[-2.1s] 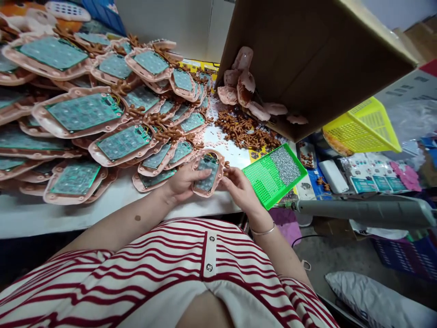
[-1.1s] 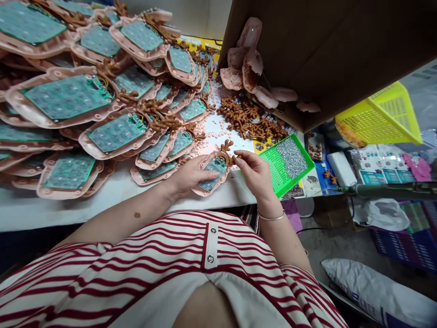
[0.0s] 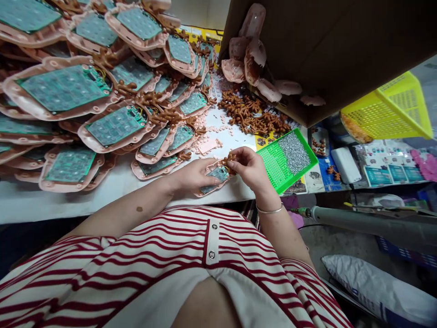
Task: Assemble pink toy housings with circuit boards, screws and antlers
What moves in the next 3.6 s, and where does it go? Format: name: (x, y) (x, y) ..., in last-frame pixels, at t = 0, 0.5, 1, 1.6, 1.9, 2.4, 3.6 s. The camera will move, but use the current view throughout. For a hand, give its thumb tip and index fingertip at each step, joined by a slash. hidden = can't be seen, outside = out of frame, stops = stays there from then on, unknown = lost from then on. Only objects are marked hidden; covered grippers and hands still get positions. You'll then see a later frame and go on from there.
pink toy housing with fitted circuit board: (215, 177) (213, 177) (218, 165) (189, 118) stops
brown plastic antler: (226, 160) (227, 154) (231, 145) hidden hidden hidden hidden
brown plastic antler: (232, 162) (232, 167) (242, 157) hidden hidden hidden hidden
left hand: (224, 183)/(226, 171) (223, 180)/(228, 173) (224, 169)/(223, 143) (200, 105)/(194, 81) (211, 126)/(209, 105) (229, 154)/(231, 138) (242, 169)/(247, 164)
right hand: (225, 161)/(230, 155) (230, 163)/(230, 159) (255, 123)/(255, 123) (270, 76)/(265, 77) (255, 52)/(267, 52) unknown

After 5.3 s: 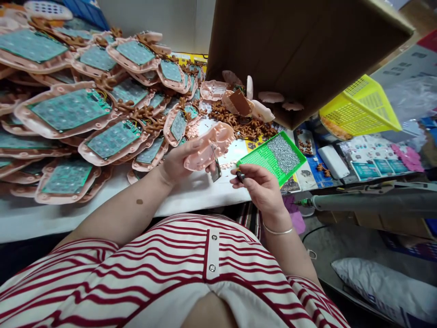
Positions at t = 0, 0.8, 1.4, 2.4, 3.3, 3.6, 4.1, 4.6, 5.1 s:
pink toy housing shell: (209, 148) (212, 162) (216, 161) (220, 169) (211, 176) (215, 187) (218, 186) stops
green and brown wired circuit board: (217, 169) (219, 199) (221, 197) (227, 191) (238, 191) (249, 161) (246, 158) (248, 166) (245, 165)
left hand: (204, 141)/(220, 136) (208, 150)/(226, 149) (212, 152)/(228, 152) (224, 166)/(238, 154) (228, 163)/(228, 161) (227, 154)/(232, 171) (234, 178)/(233, 171) (234, 174)/(232, 174) (233, 174)/(230, 168)
right hand: (242, 180)/(239, 166) (237, 159)/(224, 148) (237, 160)/(235, 151) (236, 161)/(233, 151) (248, 220)/(230, 185) (250, 154)/(249, 169) (248, 152)/(251, 156) (249, 172)/(250, 162) (237, 164)/(241, 164)

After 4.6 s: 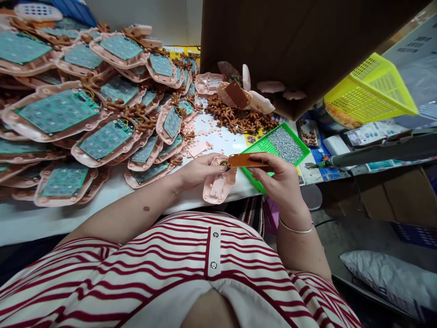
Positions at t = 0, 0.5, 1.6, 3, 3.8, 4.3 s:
pink toy housing shell: (218, 180) (218, 181) (221, 181) (220, 168) (219, 171) (217, 172)
green and brown wired circuit board: (246, 160) (243, 160) (242, 155) (223, 170) (221, 172) (217, 174)
left hand: (231, 170)/(230, 170) (231, 170)/(229, 164) (229, 174)/(228, 173) (227, 158)/(233, 152) (226, 162)/(230, 155) (223, 161)/(231, 151)
right hand: (247, 168)/(248, 156) (234, 159)/(238, 159) (242, 146)/(242, 140) (228, 182)/(218, 177) (215, 194)/(218, 179) (211, 191)/(217, 160)

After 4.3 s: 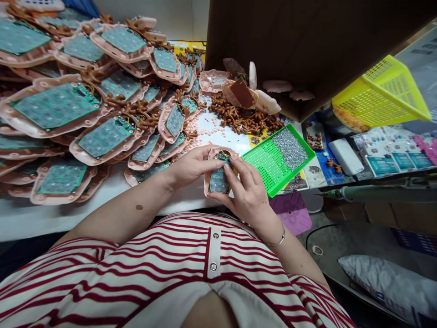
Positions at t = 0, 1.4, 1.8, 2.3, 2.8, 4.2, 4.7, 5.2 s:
pink toy housing shell: (219, 174) (219, 175) (222, 173) (227, 179) (225, 178) (236, 192) stops
green and brown wired circuit board: (220, 177) (221, 177) (222, 174) (227, 180) (225, 180) (236, 193) stops
grey electric screwdriver: (386, 193) (386, 193) (386, 193) (386, 193) (386, 193) (355, 173) (346, 170) (337, 168)
left hand: (226, 163)/(234, 153) (233, 173)/(237, 159) (235, 172)/(236, 156) (242, 180)/(239, 168) (239, 181)/(237, 168) (249, 195)/(245, 181) stops
right hand: (213, 194)/(219, 162) (212, 188)/(227, 153) (213, 186)/(227, 150) (230, 186)/(234, 158) (225, 186)/(230, 158) (315, 166)/(319, 152) unknown

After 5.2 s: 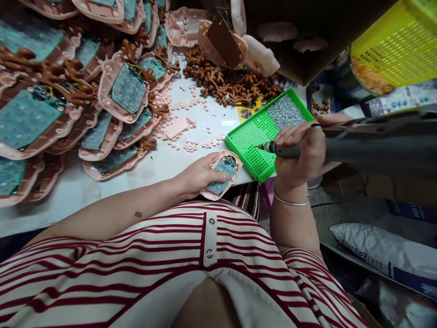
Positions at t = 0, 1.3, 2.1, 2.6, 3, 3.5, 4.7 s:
pink toy housing shell: (221, 176) (219, 176) (217, 169) (219, 169) (214, 162) (206, 149) (206, 149)
green and brown wired circuit board: (221, 178) (220, 178) (217, 171) (219, 171) (214, 164) (207, 151) (206, 151)
grey electric screwdriver: (355, 144) (337, 170) (367, 148) (352, 139) (353, 147) hidden (320, 196)
left hand: (235, 179)/(234, 162) (231, 179)/(232, 161) (230, 170)/(227, 156) (232, 169)/(227, 155) (227, 160)/(221, 146) (217, 147)/(209, 133) (219, 148)/(213, 133)
right hand: (315, 132)/(318, 118) (253, 153)/(254, 135) (303, 134)/(304, 126) (286, 134)/(289, 124) (293, 134)/(298, 124) (249, 182)/(258, 167) (232, 170)/(235, 151)

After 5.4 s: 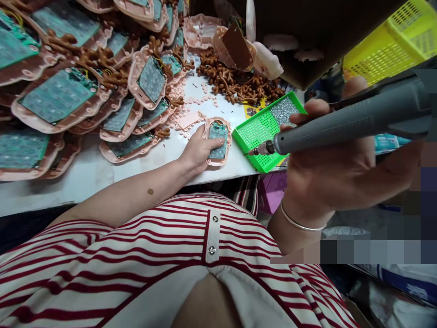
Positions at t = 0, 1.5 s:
grey electric screwdriver: (348, 118) (335, 158)
right hand: (436, 128)/(389, 79) (276, 146)/(267, 145)

